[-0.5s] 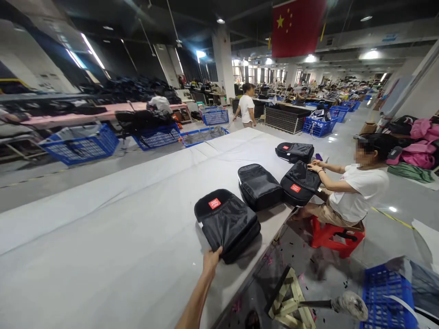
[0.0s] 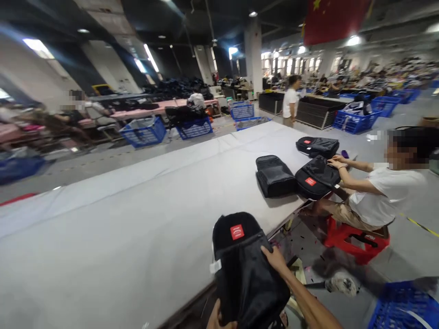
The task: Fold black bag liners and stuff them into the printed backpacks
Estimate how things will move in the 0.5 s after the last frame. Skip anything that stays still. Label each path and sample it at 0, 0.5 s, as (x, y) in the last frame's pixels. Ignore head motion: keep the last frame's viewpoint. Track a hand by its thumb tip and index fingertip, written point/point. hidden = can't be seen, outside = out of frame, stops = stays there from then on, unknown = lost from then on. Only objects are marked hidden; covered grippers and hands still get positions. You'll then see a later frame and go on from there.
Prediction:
black bag liner with red label: (247, 270) (226, 229)
right hand: (263, 247)/(268, 250) (253, 216)/(255, 210)

